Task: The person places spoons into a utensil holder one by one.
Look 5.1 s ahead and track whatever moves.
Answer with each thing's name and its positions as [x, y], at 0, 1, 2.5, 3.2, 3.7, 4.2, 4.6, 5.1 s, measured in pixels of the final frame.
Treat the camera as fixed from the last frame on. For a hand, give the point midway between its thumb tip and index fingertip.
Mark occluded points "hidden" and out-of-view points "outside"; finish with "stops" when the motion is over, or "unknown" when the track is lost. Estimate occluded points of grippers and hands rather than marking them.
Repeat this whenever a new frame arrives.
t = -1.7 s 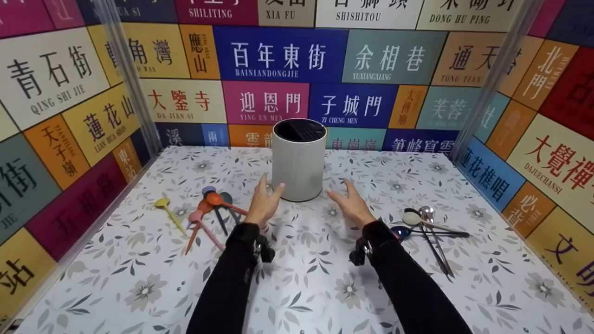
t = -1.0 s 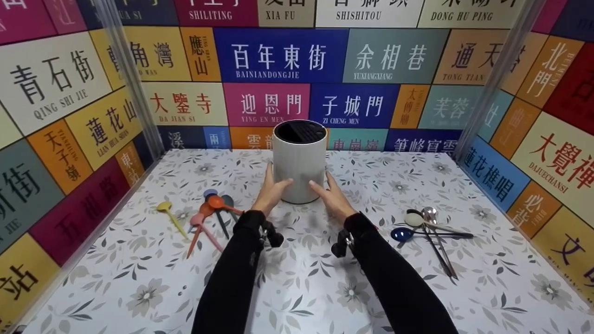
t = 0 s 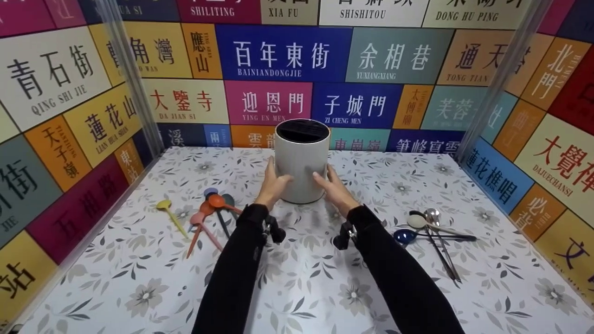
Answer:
white ribbed utensil holder: [302, 163] [308, 170] [314, 186] [321, 201] [326, 207] [331, 209] stops
left hand: [287, 163] [296, 167] [287, 161] [294, 178] [296, 185] [303, 184] [308, 168] [311, 159]
right hand: [328, 165] [335, 168] [352, 168] [362, 180] [368, 187] [373, 188] stops

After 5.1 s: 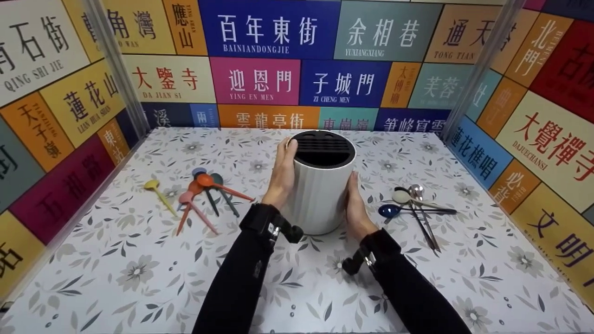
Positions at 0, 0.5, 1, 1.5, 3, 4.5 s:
dark blue spoon: [416, 211] [416, 211] [416, 211] [398, 212] [371, 161] [357, 137]
right hand: [358, 166] [357, 168] [380, 173] [404, 207] [365, 142] [349, 123]

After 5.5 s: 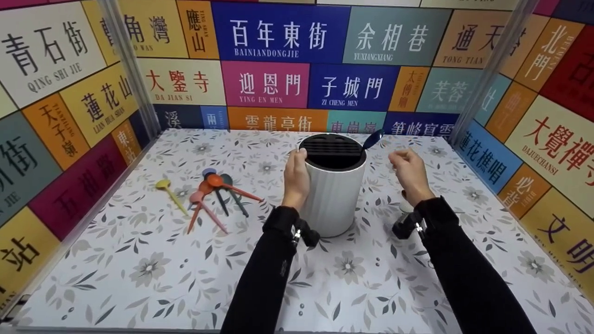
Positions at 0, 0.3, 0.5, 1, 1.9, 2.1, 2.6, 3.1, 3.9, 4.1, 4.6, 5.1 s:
beige spoon: [448, 210] [448, 210] [448, 210] [448, 210] [416, 199] [411, 193] [394, 175] [389, 163] [384, 123] [384, 117] [385, 112] [373, 112]
right hand: [396, 150] [401, 174] [405, 187] [416, 196] [420, 199] [414, 193] [384, 174] [387, 146] [381, 107] [384, 99] [387, 97] [372, 95]

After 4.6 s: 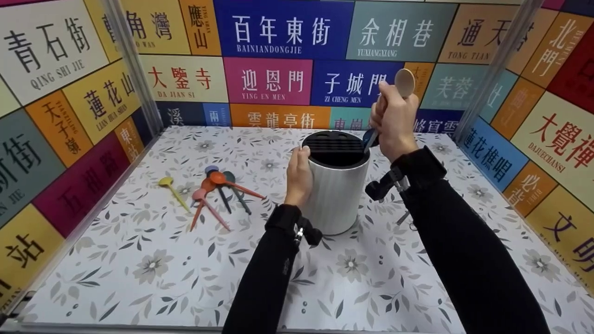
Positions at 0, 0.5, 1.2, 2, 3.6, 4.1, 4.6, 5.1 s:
beige spoon: [390, 109] [378, 109] [364, 142] [357, 152] stops
dark brown spoon: hidden hidden hidden [432, 232] [433, 210] [434, 208] [438, 209] [427, 203]
right hand: [392, 93] [376, 91] [366, 85] [402, 93] [442, 207] [446, 218] [446, 211] [427, 202]

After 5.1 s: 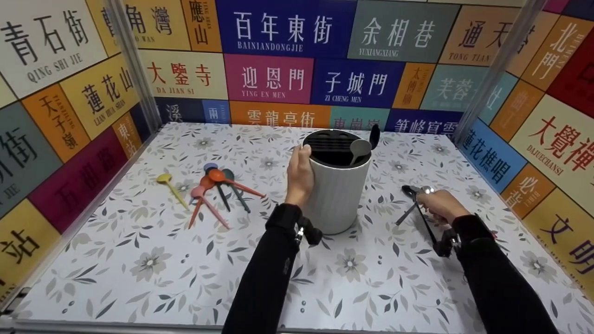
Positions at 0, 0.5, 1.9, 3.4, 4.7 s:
dark brown spoon: [427, 203] [413, 191] [405, 133] [381, 128] [357, 144]
right hand: [426, 202] [406, 185] [416, 115] [386, 116] [375, 109]

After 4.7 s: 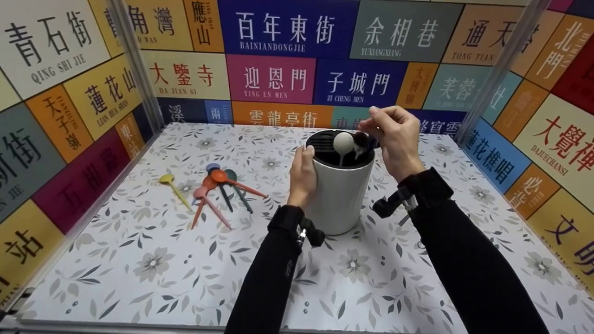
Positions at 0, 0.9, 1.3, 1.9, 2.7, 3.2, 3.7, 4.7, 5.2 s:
glossy black spoon: [426, 216] [426, 216] [426, 216] [426, 216] [424, 214] [426, 211] [421, 204] [405, 187] [398, 174]
right hand: [378, 109] [423, 120] [425, 145] [423, 184] [432, 206] [433, 213] [422, 198] [400, 176] [398, 161]

